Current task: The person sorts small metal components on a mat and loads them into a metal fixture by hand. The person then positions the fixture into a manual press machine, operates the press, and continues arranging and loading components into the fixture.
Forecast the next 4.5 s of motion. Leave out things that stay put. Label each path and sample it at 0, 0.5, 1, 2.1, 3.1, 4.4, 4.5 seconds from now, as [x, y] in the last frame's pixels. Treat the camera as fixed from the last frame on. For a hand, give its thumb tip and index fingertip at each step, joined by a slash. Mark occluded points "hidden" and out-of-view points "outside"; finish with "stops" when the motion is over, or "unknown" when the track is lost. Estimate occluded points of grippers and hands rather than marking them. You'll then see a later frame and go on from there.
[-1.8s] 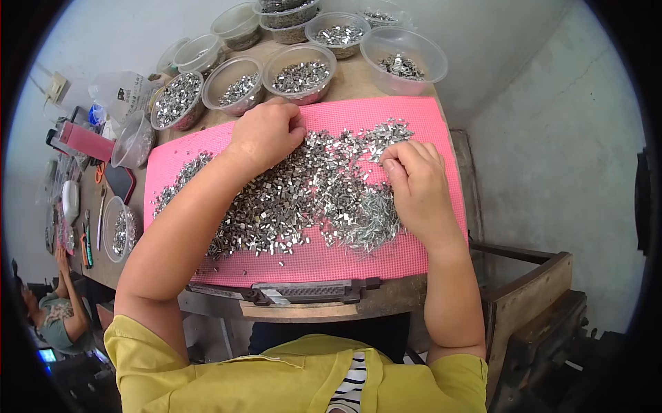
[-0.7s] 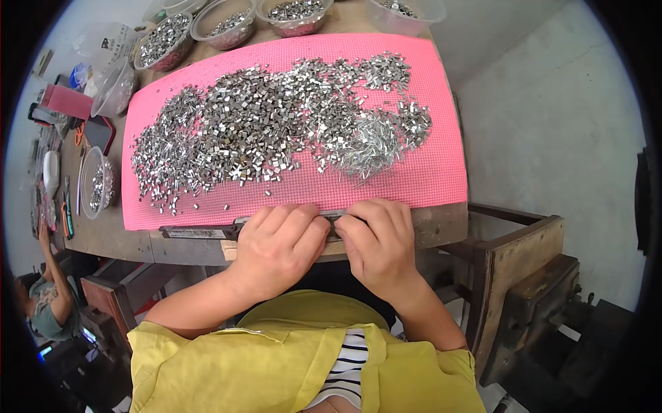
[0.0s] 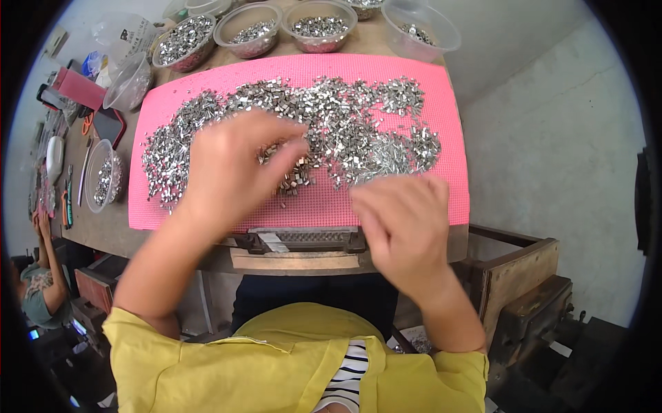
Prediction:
left hand: [301, 148]/[298, 130] [309, 86]/[297, 81] [304, 88]/[298, 83] [302, 255]/[300, 248] [304, 261]/[302, 253] [198, 223]/[199, 208] [202, 226]/[205, 213]
right hand: [360, 207]/[359, 197] [324, 78]/[328, 74] [318, 76]/[320, 75] [340, 252]/[337, 243] [354, 248]/[355, 243] [225, 211]/[217, 206] [226, 210]/[218, 204]

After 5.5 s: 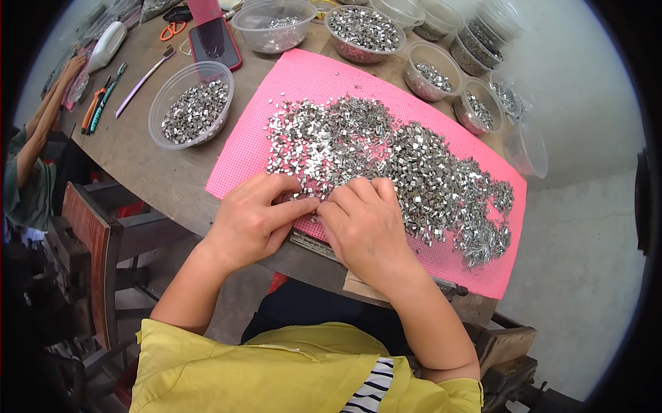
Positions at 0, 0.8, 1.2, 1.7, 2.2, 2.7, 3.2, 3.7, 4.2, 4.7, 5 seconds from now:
left hand: [290, 217]/[312, 203] [296, 207]/[307, 199] [293, 216]/[303, 209] [295, 206]/[310, 204] [295, 213]/[303, 205] [305, 214]/[301, 206] [267, 206]/[267, 197] [275, 213]/[278, 200] [279, 212]/[287, 201] [285, 216]/[291, 209] [274, 218]/[290, 214]
right hand: [324, 219]/[326, 215] [338, 222]/[338, 216] [339, 224]/[337, 216] [339, 223]/[339, 218] [342, 222]/[340, 215] [355, 233]/[359, 226] [339, 227]/[339, 219] [327, 215]/[326, 207] [356, 228]/[355, 219] [397, 243]/[402, 239] [413, 254]/[415, 250]

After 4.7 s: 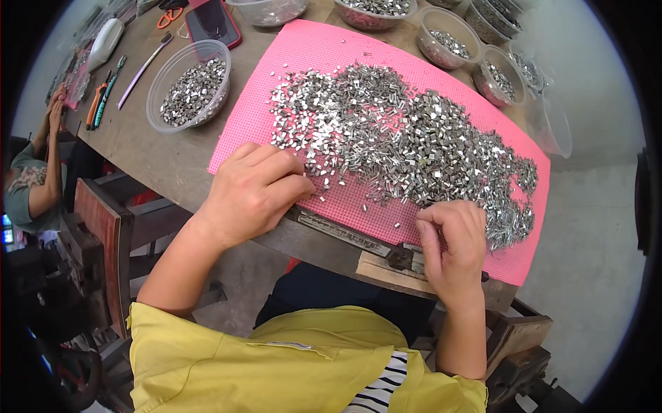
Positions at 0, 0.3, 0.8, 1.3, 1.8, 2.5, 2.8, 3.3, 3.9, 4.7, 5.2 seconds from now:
left hand: [298, 195]/[304, 187] [287, 198]/[303, 192] [291, 190]/[292, 189] [372, 241]/[375, 237] [395, 259]/[408, 255] [401, 256]/[413, 254] [396, 255]/[417, 247] [329, 217]/[344, 209] [281, 177]/[311, 167] [277, 181]/[297, 170] [273, 179]/[292, 167]
right hand: [418, 223]/[423, 219] [434, 235]/[437, 231] [453, 270]/[458, 267] [455, 279]/[459, 273] [418, 264]/[427, 260] [418, 266]/[426, 260] [423, 267]/[430, 260] [428, 267]/[437, 265] [424, 267]/[434, 262] [404, 260]/[409, 254] [399, 254]/[406, 247]

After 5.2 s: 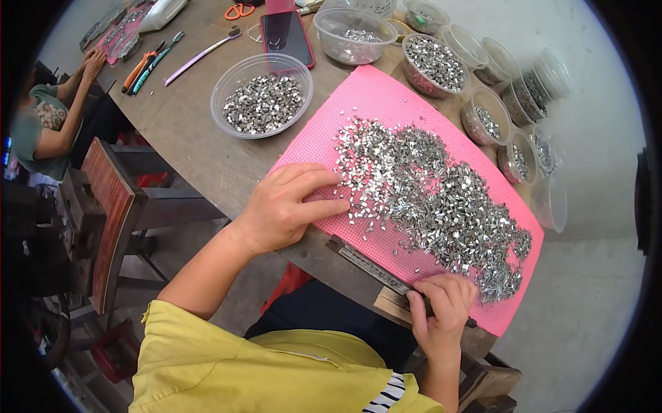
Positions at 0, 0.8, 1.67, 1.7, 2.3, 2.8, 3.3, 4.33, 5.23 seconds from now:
left hand: [317, 209]/[340, 204] [331, 216]/[340, 209] [331, 206]/[330, 201] [332, 205]/[331, 200] [331, 202]/[326, 200] [323, 212]/[325, 206] [327, 214]/[330, 208] unknown
right hand: [410, 293]/[418, 288] [419, 297]/[428, 292] [424, 296]/[430, 291] [423, 296]/[429, 291] [402, 279]/[407, 272] [373, 231]/[375, 226] [380, 240]/[371, 230] [389, 238]/[378, 224] [393, 239]/[393, 230]

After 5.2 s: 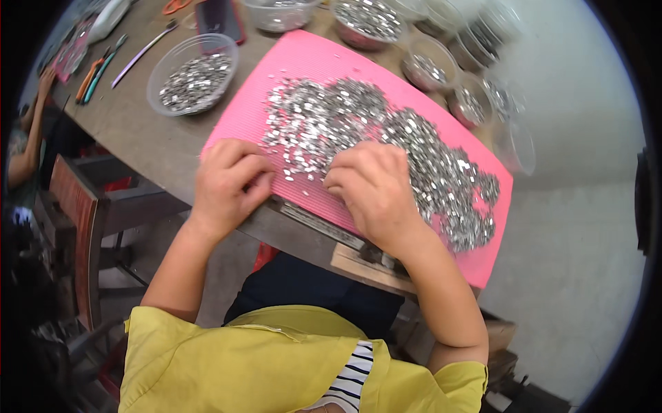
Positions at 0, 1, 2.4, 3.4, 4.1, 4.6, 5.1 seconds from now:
long dark metal fixture: [364, 248] [364, 248] [374, 247] [378, 251] [367, 252] stops
left hand: [262, 175]/[263, 167] [222, 153]/[218, 151] [378, 257]/[392, 253] [372, 255]/[393, 245] [330, 252]/[346, 246] [332, 250]/[350, 245] [337, 249]/[358, 236]
right hand: [337, 192]/[334, 182] [396, 263]/[405, 262] [413, 267]/[424, 261] [410, 265]/[424, 255] [401, 275]/[421, 256] stops

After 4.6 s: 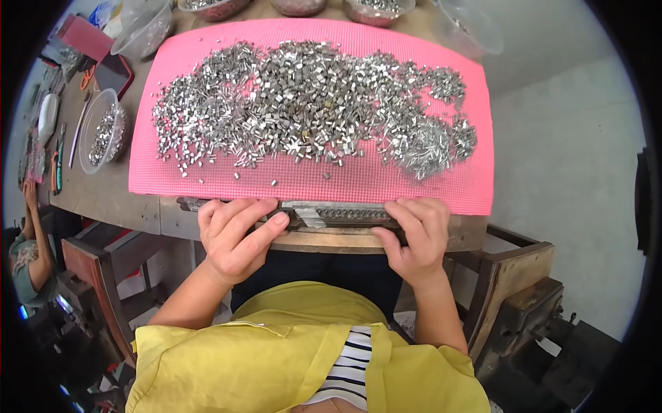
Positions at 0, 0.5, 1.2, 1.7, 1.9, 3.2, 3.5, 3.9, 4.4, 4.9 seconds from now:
long dark metal fixture: [306, 214] [306, 212] [293, 211] [294, 216] [291, 216] stops
left hand: [275, 225]/[284, 215] [284, 222]/[290, 202] [263, 220]/[273, 201] [262, 226]/[276, 209] [267, 226]/[264, 202] [269, 185]/[275, 180] [279, 179]/[279, 173] [273, 183]/[272, 176] [224, 164]/[220, 158] [236, 147]/[220, 133]
right hand: [375, 228]/[388, 206] [380, 226]/[392, 204] [373, 231]/[383, 203] [374, 237]/[382, 207] [373, 235]/[383, 206] [348, 176]/[347, 171] [353, 180]/[341, 170] [344, 180]/[337, 175] [340, 183]/[357, 169] unknown

